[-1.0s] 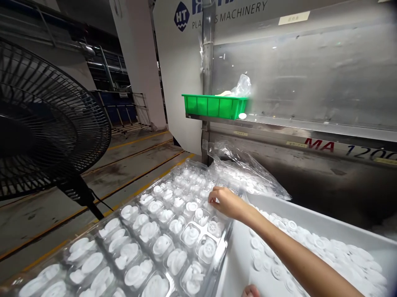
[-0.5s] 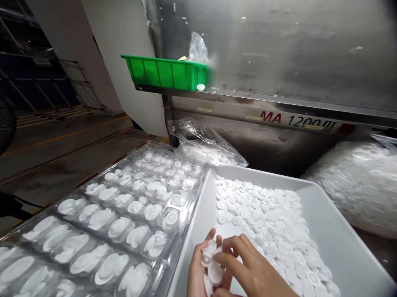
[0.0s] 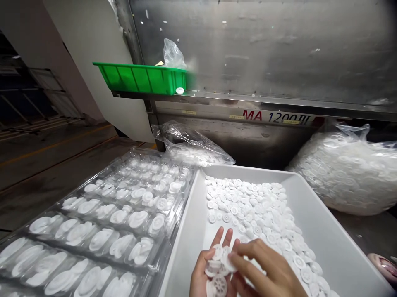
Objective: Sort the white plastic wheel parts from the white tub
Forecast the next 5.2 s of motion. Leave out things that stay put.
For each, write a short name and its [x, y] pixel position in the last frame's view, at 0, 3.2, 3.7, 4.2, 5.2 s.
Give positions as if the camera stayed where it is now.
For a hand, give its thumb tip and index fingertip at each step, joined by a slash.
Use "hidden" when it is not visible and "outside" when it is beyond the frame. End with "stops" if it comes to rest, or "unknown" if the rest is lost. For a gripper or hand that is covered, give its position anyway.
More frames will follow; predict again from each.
handful of white plastic wheels: [219, 269] [234, 263] [237, 262] [240, 266] [236, 262]
left hand: [218, 248]/[219, 233] [230, 258]/[232, 230] [231, 257]/[235, 230] [234, 261]/[238, 231] [231, 255]/[236, 227]

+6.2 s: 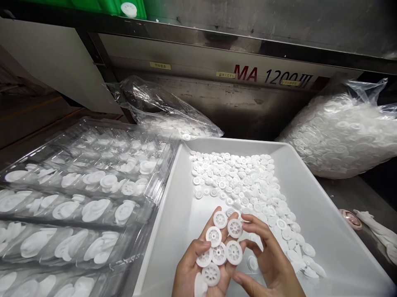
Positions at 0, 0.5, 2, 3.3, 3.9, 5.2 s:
handful of white plastic wheels: [218, 248] [219, 248] [241, 244] [239, 240] [239, 243] [260, 243]
left hand: [212, 237]/[220, 212] [210, 239]/[218, 211] [222, 226]/[220, 210] [222, 220]/[222, 224] [225, 221]/[219, 218] [254, 244]/[254, 236]
right hand: [237, 264]/[245, 231] [261, 281]/[256, 220] [259, 218]/[250, 208] [262, 215]/[258, 211] [260, 215]/[253, 216] [276, 224]/[253, 206]

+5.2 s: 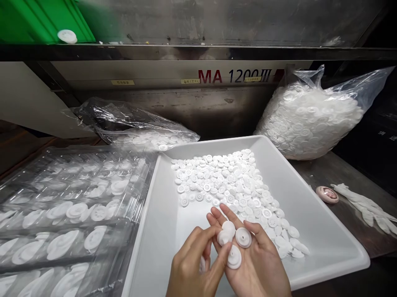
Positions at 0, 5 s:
right hand: [246, 219]/[224, 206] [6, 205]/[17, 201]

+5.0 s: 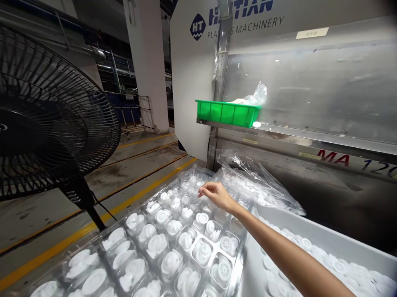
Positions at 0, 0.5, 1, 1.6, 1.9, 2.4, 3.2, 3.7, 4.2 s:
right hand: [198, 193]/[196, 191] [201, 202]/[200, 196] [239, 230]/[234, 221] outside outside outside outside unknown

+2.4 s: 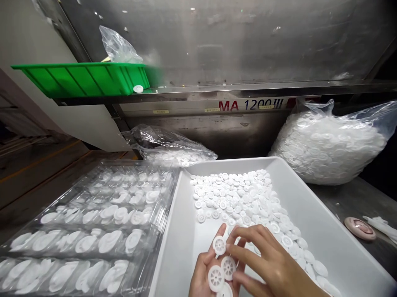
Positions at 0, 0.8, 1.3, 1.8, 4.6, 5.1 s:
handful of white plastic wheels: [221, 270] [219, 264] [221, 262] [219, 257] [258, 276] [259, 273]
left hand: [217, 248]/[223, 227] [210, 243]/[220, 223] [219, 264]/[217, 228] [215, 260]/[212, 228] unknown

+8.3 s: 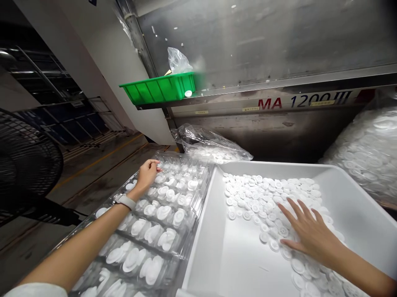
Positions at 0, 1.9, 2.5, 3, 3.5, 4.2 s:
handful of white plastic wheels: hidden [282, 201] [253, 255] [250, 258] [263, 262] [254, 261]
right hand: [278, 236]/[277, 206] [269, 200]/[268, 198] [252, 268]/[242, 239] [261, 259]/[250, 230] [260, 227]/[260, 229] [276, 262]/[275, 263]

